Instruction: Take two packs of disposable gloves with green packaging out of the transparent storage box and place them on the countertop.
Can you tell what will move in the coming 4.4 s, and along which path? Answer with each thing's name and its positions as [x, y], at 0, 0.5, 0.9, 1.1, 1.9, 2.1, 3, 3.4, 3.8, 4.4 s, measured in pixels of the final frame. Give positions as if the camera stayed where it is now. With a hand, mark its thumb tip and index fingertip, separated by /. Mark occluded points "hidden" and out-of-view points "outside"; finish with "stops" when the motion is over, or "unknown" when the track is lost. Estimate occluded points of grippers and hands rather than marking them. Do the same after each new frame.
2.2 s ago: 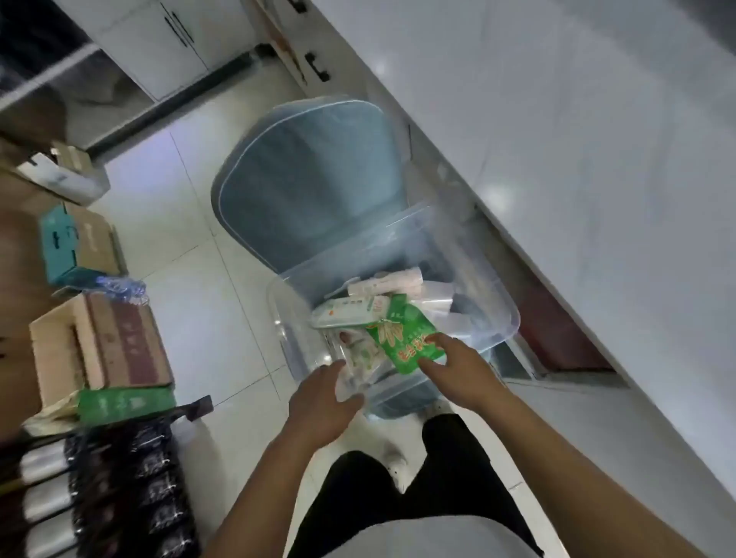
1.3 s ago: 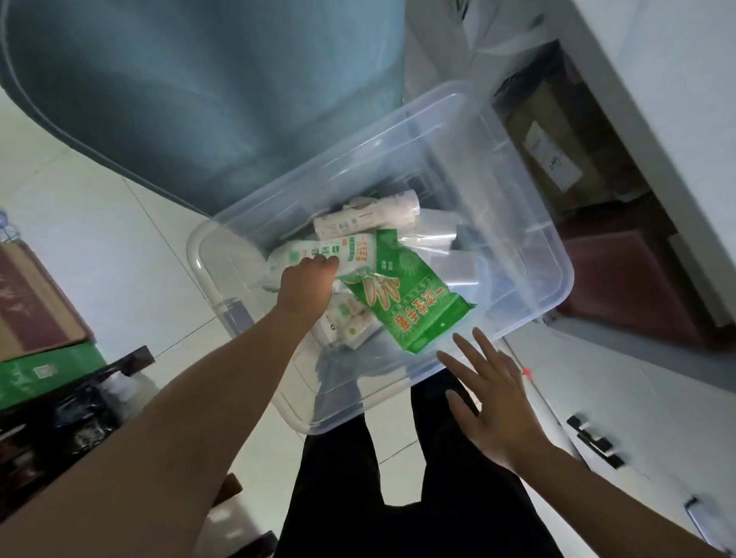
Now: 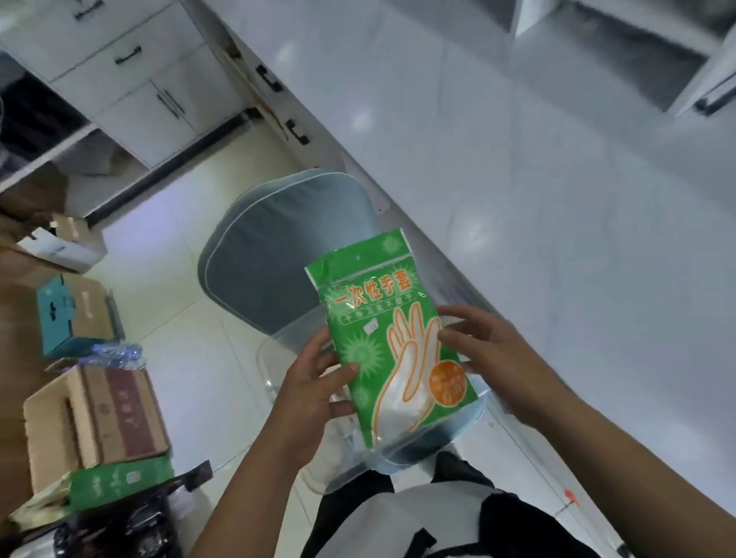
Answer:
green disposable glove pack with sticker: [391, 339] [618, 284] stops
green disposable glove pack: [410, 393] [410, 393] [410, 393] [410, 393] [405, 387] [407, 389] [318, 402] [322, 407] [313, 322] [414, 299]
left hand: [356, 368]/[345, 326] [586, 320]/[576, 239] [544, 364]/[546, 299] [412, 376]/[403, 327] [378, 407]/[374, 402] [387, 393]/[387, 395] [292, 398]/[302, 383] [294, 396]/[308, 387] [224, 338]/[130, 291] [395, 359]/[386, 314]
right hand: [440, 332]/[429, 313] [662, 315]/[681, 287] [611, 341]/[636, 303] [517, 342]/[523, 308] [427, 456]/[433, 414] [421, 450]/[430, 411] [349, 387]/[343, 331] [330, 398]/[314, 391] [358, 363]/[353, 357] [475, 360]/[456, 311]

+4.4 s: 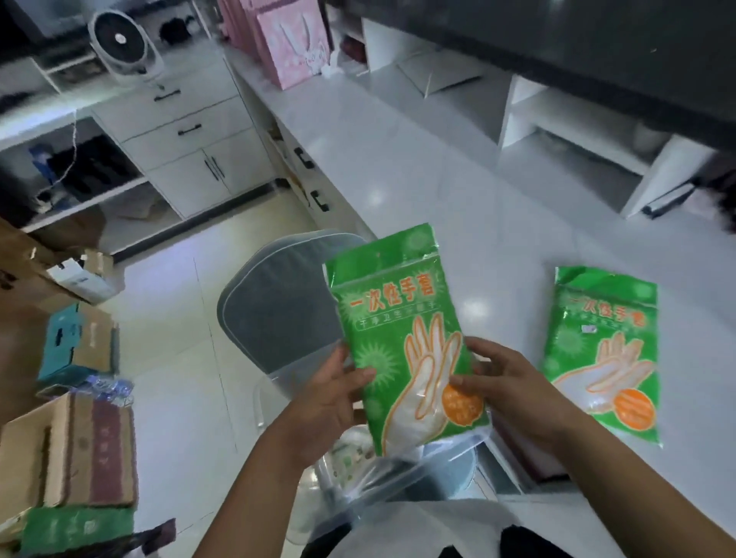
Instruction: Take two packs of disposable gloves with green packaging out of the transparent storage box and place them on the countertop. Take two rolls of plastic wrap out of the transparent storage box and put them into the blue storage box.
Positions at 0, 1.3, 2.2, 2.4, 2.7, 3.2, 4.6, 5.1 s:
green disposable glove pack: [406, 342] [600, 339] [601, 380] stops
white plastic wrap roll: hidden hidden [373, 459] [373, 459] [373, 459] [378, 453] [381, 500] [384, 520]
left hand: [383, 377]/[380, 344] [574, 385]/[579, 348] [324, 483]/[317, 459] [324, 494]/[328, 470] [338, 478]/[341, 459] [365, 475]/[364, 459] [361, 401]/[366, 375] [362, 387]/[370, 376]
right hand: [449, 382]/[437, 344] [603, 389]/[625, 356] [403, 495]/[407, 462] [395, 509]/[400, 474] [373, 505]/[389, 478] [356, 498]/[377, 472] [383, 498]/[393, 492] [387, 518]/[398, 513]

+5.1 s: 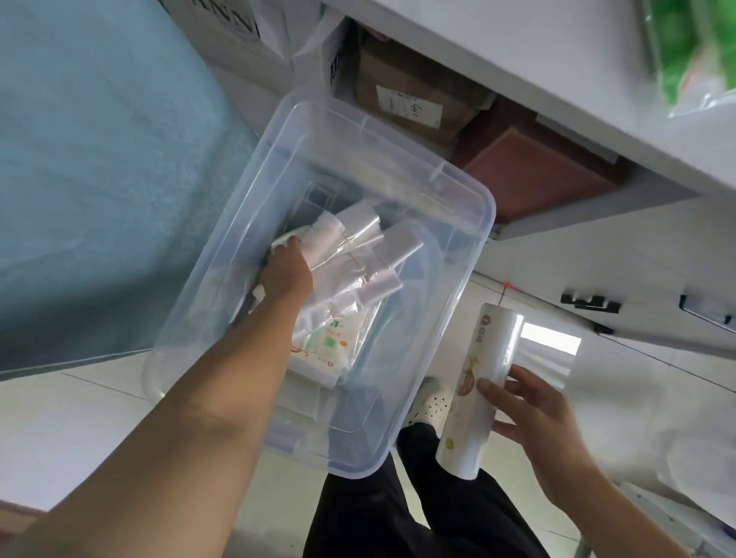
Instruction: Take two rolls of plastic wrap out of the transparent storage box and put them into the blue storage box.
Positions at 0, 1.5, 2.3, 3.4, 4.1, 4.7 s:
white plastic wrap roll: [480, 391] outside outside hidden outside outside
cream plastic wrap roll with orange label: [308, 250] outside outside outside outside outside
left hand: [296, 262]/[292, 240] outside outside outside outside outside
right hand: [482, 387]/[481, 369] outside outside outside outside outside

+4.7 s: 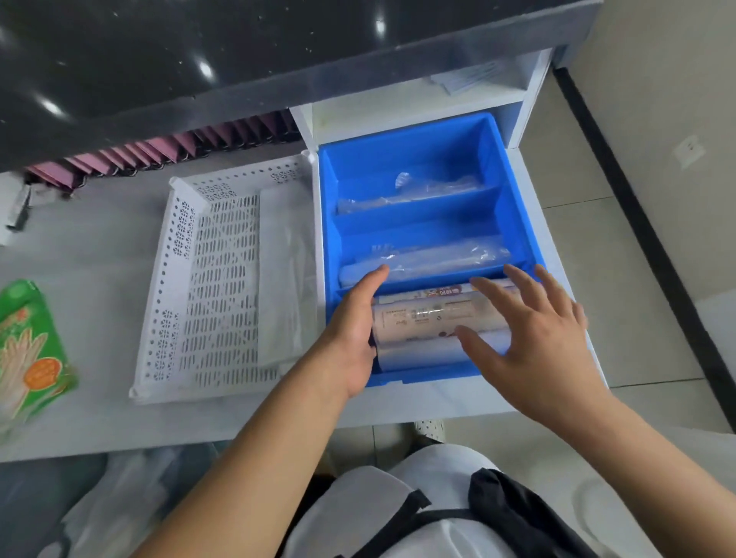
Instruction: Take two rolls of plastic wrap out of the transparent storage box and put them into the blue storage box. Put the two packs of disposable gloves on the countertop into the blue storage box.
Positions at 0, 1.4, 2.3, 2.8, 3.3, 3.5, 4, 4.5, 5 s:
green disposable glove pack with sticker: hidden outside outside outside outside outside [425, 455] [454, 116] [419, 136]
green disposable glove pack: [25, 354] [25, 354] outside outside outside outside [443, 457] [464, 127] [423, 143]
cream plastic wrap roll with orange label: [443, 319] hidden hidden [462, 314] stops
left hand: [393, 269]/[414, 291] outside outside outside outside/[47, 554] outside/[205, 554] [327, 464]/[324, 383] [334, 277]/[321, 234] [327, 285]/[312, 238]
right hand: [459, 332]/[472, 284] outside/[13, 341] outside outside outside outside outside/[489, 515] [524, 105]/[487, 61] [455, 134]/[421, 124]

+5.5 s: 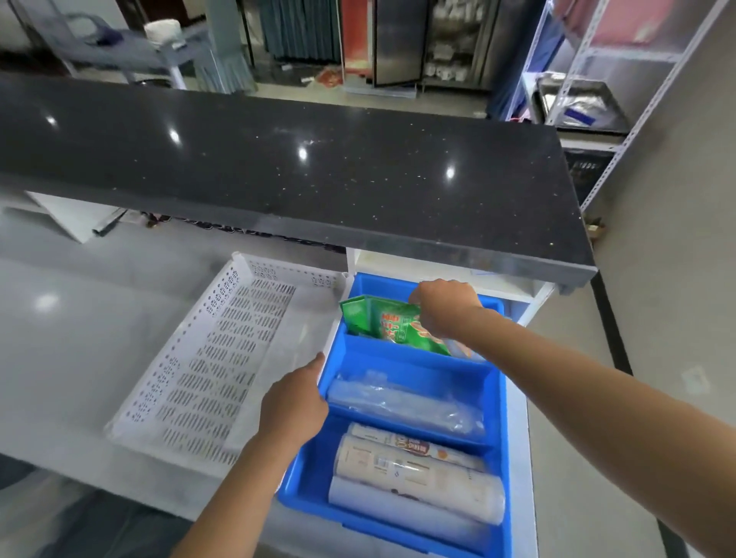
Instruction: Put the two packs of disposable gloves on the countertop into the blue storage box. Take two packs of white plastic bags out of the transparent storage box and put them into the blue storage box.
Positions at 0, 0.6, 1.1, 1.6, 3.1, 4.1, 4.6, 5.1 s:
green disposable glove pack with sticker: [414, 321] [421, 303] stops
green disposable glove pack: [416, 324] [426, 307] stops
banded pack of white plastic bags: hidden hidden hidden hidden outside outside outside [18, 493]
left hand: [312, 388]/[315, 342] [320, 385]/[318, 342] [321, 388]/[319, 344] [389, 430]/[374, 370] outside outside outside outside/[14, 480]
right hand: [429, 309]/[415, 300] [395, 324]/[413, 291] [398, 341]/[414, 303] [520, 489]/[525, 435] outside outside outside outside

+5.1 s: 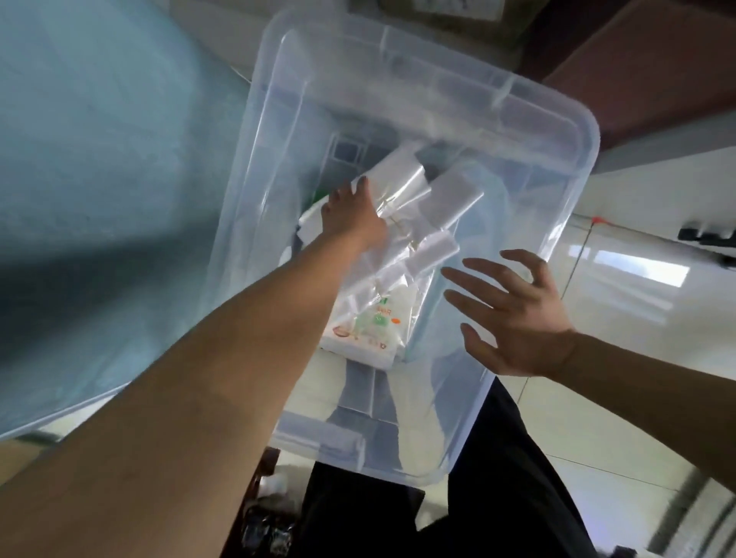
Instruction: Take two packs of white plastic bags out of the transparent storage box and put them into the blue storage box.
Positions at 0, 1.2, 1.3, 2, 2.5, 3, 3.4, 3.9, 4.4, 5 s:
banded pack of white plastic bags: [374, 196] [390, 278] [412, 271] [516, 297] [525, 326] outside outside hidden hidden hidden
banded pack of white plastic bags: hidden hidden [344, 218] [377, 202] [386, 299] outside hidden hidden hidden hidden
left hand: [377, 220]/[362, 179] [372, 305]/[367, 262] [390, 284]/[397, 252] [349, 201]/[351, 192] [380, 328]/[373, 271] outside unknown
right hand: [463, 317]/[453, 291] [399, 286]/[395, 267] [418, 280]/[415, 264] [524, 317]/[514, 295] [573, 357]/[543, 331] outside unknown

